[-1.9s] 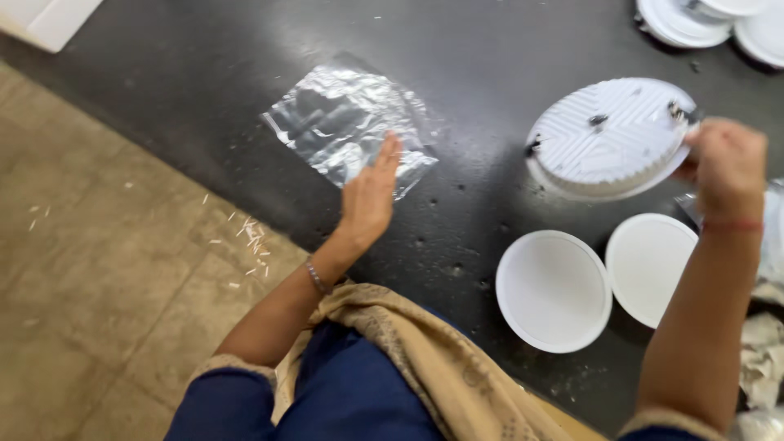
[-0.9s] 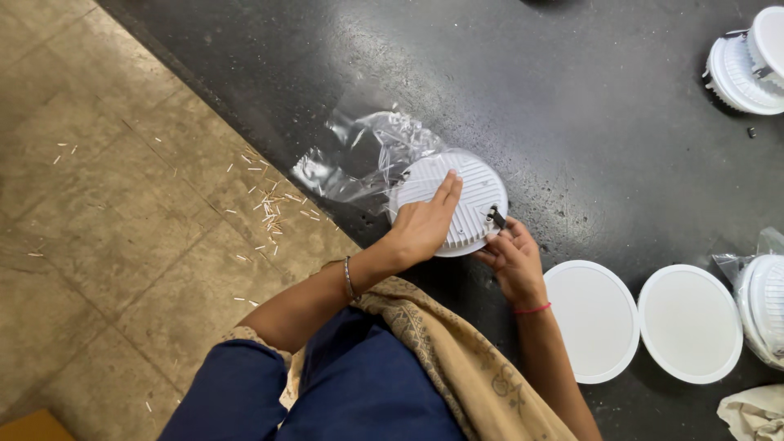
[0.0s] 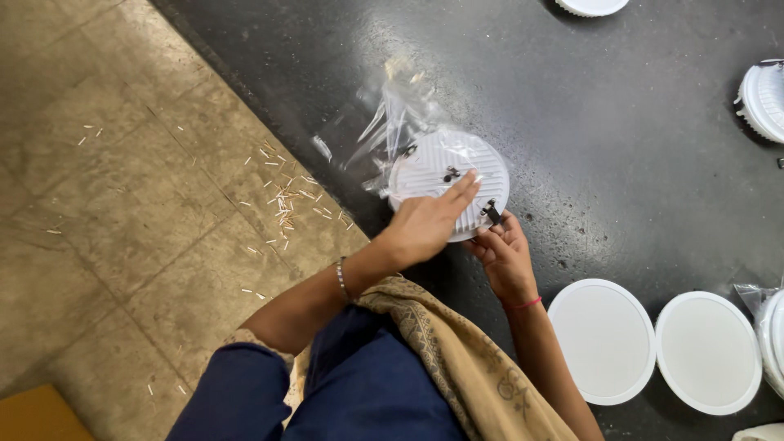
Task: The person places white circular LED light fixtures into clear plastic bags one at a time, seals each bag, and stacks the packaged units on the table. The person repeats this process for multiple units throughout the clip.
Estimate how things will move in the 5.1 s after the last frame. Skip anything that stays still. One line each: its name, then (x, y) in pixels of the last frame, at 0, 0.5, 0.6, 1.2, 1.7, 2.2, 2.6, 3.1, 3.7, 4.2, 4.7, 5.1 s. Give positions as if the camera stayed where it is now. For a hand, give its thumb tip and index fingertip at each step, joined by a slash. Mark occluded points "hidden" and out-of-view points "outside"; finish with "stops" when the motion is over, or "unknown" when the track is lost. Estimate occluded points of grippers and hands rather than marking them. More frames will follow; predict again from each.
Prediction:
white round LED fixture: (448, 184) (479, 185) (481, 187) (482, 182) (526, 231) (523, 269) (527, 280) (530, 286) (522, 284) (548, 289) (614, 331) (735, 370)
clear plastic bag: (410, 141) (474, 167) (483, 176) (479, 186) (542, 216) (529, 251) (543, 277) (544, 279) (535, 277) (556, 288) (619, 335) (745, 372)
left hand: (442, 217)/(472, 181) (488, 263)/(527, 237) (469, 268)/(519, 244) (427, 207)/(465, 190) (474, 204)/(477, 180) (476, 226)/(476, 219) (505, 232)/(503, 217) (509, 227)/(493, 212) (497, 239)/(506, 216) (459, 238)/(483, 249) (517, 214)/(520, 173) (531, 229)/(554, 243)
right hand: (484, 230)/(488, 209) (518, 233)/(503, 219) (517, 229)/(501, 222) (489, 225)/(489, 208) (728, 285)/(701, 250) (519, 254)/(506, 234) (496, 257)/(496, 246) (504, 236)/(500, 250) (503, 241)/(488, 252) (495, 256)/(485, 250) (513, 294)/(525, 272) (567, 383)/(622, 339)

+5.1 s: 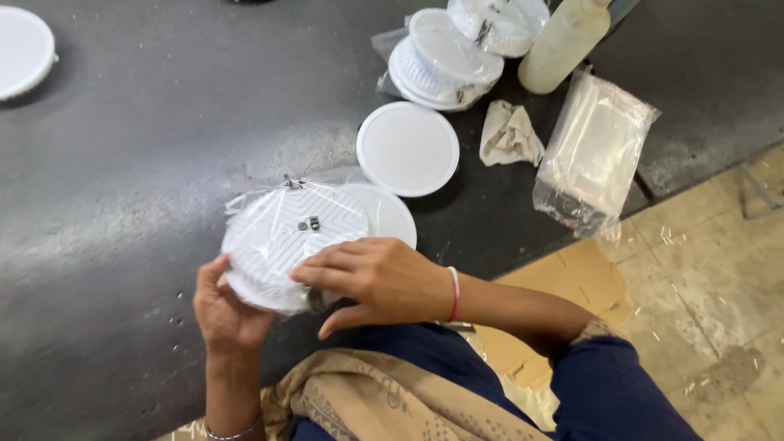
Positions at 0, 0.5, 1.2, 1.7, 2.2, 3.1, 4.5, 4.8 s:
white round LED fixture: (295, 245) (292, 130) (308, 2) (340, 52) (357, 51) stops
clear plastic bag: (295, 241) (289, 123) (311, 1) (343, 52) (358, 52) stops
stack of bagged LED fixtures: (492, 22) (495, 19) (489, 24) (461, 43) (457, 41) (335, 23) (289, 108) (286, 112)
left hand: (221, 259)/(259, 233) (233, 172)/(243, 152) (276, 62)/(269, 33) (371, 97)/(369, 78) (435, 39)/(423, 37) (308, 54)/(279, 43) (265, 109)/(229, 119) (239, 143)/(196, 139)
right hand: (326, 336)/(298, 274) (522, 37)/(503, 38) (524, 42)/(519, 49) (513, 51)/(506, 60) (498, 58)/(492, 53) (389, 22)/(382, 16) (449, 92)/(445, 81) (469, 175)/(466, 168)

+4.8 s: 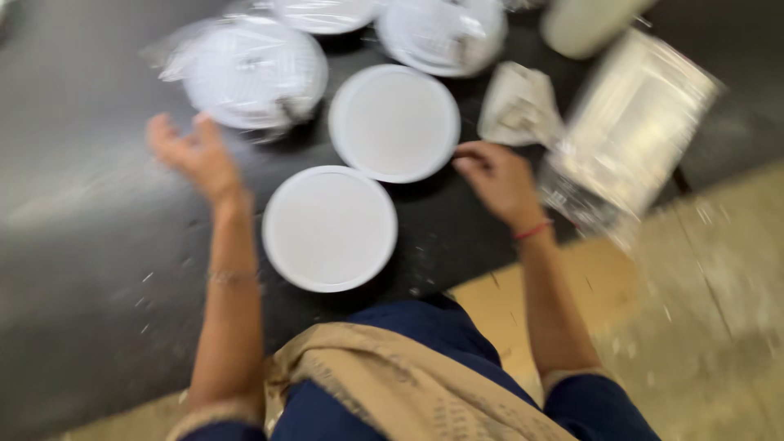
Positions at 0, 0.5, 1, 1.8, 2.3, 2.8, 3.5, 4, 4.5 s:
clear plastic bag: hidden hidden hidden hidden hidden hidden hidden (584, 197) (671, 364)
left hand: (200, 113)/(152, 108) (485, 219)/(491, 190) (525, 284)/(536, 277) (554, 238)/(572, 221) (543, 209)/(579, 173) (542, 216)/(568, 182) (552, 207)/(575, 181) (565, 203)/(589, 164) (561, 189)/(596, 172)
right hand: (461, 162)/(459, 152) (558, 191)/(590, 165) (577, 193)/(581, 162) (599, 153)/(602, 155) (594, 193)/(597, 179) (599, 193)/(604, 183) (575, 193)/(588, 184) (553, 251)/(552, 250) outside

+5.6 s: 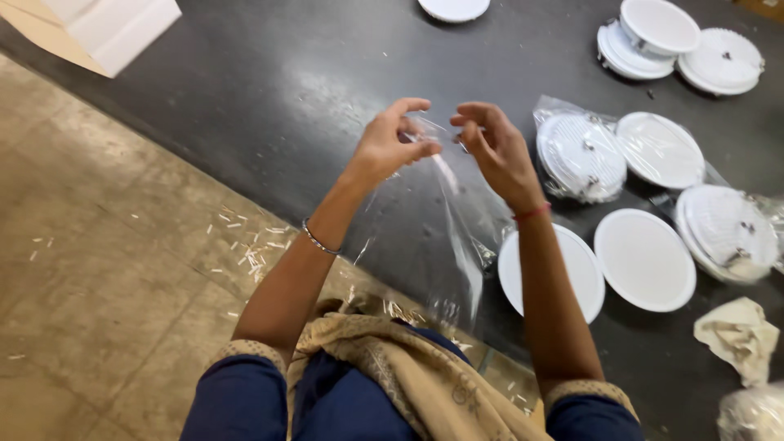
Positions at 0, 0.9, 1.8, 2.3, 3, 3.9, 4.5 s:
clear plastic bag: (429, 220) (329, 161) (355, 149) (371, 57) (387, 184) (406, 184) (368, 178)
left hand: (440, 153)/(428, 106) (323, 59)/(324, 61) (338, 43)/(344, 60) (329, 2)/(306, 3) (373, 218)/(384, 211) (394, 231)/(412, 193) (344, 143)/(370, 112)
right hand: (465, 123)/(460, 109) (390, 102)/(393, 97) (421, 84)/(415, 87) outside (451, 203)/(441, 189) (419, 214)/(416, 199) (377, 129)/(389, 113)

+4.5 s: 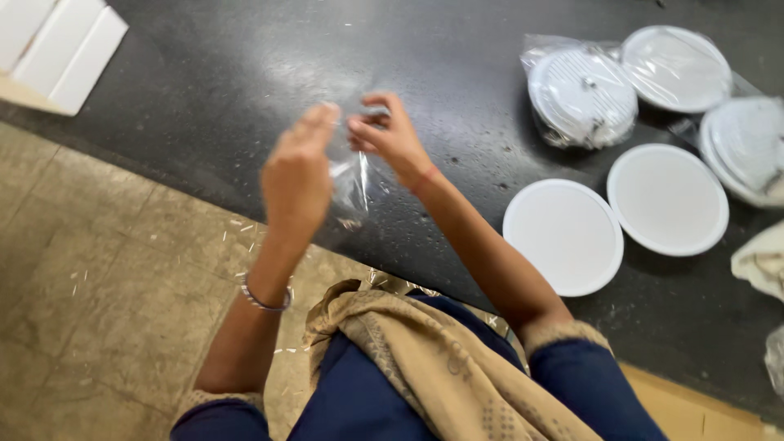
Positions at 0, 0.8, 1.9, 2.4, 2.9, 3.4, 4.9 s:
clear plastic bag: (349, 172) (360, 147) (381, 150) (379, 166) (360, 176) (362, 183) (413, 171)
white round LED fixture: (562, 236) (561, 235) (488, 233) (474, 218) (449, 225) (440, 222) (430, 183)
left hand: (313, 142)/(333, 102) (382, 192)/(404, 168) (414, 220)/(430, 170) (428, 235)/(450, 190) (420, 231)/(435, 185) (428, 235)/(444, 191) (455, 246)/(501, 209)
right hand: (348, 116)/(360, 94) (509, 274)/(525, 234) (550, 256)/(540, 230) (520, 254)/(519, 229) (496, 254)/(491, 225) (483, 253)/(481, 227) (455, 220)/(446, 213)

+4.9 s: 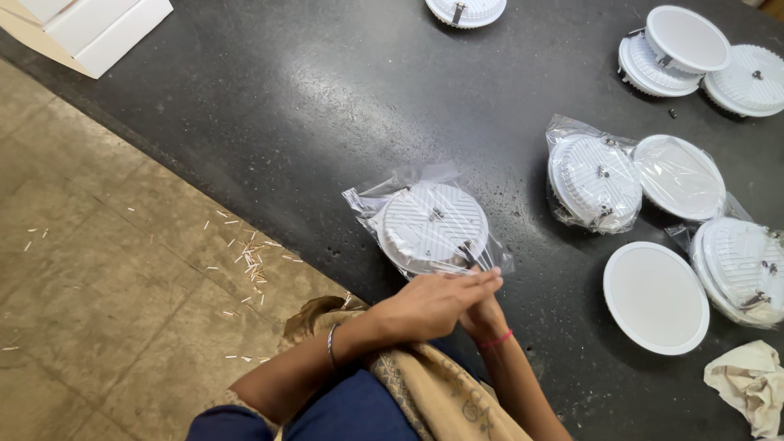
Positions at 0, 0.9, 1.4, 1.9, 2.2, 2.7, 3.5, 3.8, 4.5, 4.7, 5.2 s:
clear plastic bag: (426, 220) (440, 216) (451, 251) (448, 260) (424, 272) (429, 281) (435, 291) (430, 286) (434, 297) (442, 301) (485, 311)
white round LED fixture: (434, 229) (433, 206) (439, 273) (425, 285) (415, 288) (409, 288) (417, 294) (417, 294) (426, 300) (434, 302) (481, 306)
left hand: (452, 304)/(504, 279) (425, 224)/(446, 213) (426, 258)/(435, 237) (413, 261)/(419, 250) (421, 248)/(421, 244) (435, 242)/(432, 233) (458, 280)/(444, 256) (438, 261)/(444, 225) (427, 273)/(435, 264) (438, 275)/(440, 261) (479, 276)/(486, 242)
right hand: (451, 271)/(443, 262) (468, 246)/(454, 230) (491, 259)/(483, 256) (486, 278)/(470, 270) (464, 274)/(451, 254) (441, 273)/(433, 251) (453, 253)/(441, 249) (451, 255)/(437, 258) (442, 262)/(433, 257) (454, 282)/(444, 260) (517, 309)/(503, 280)

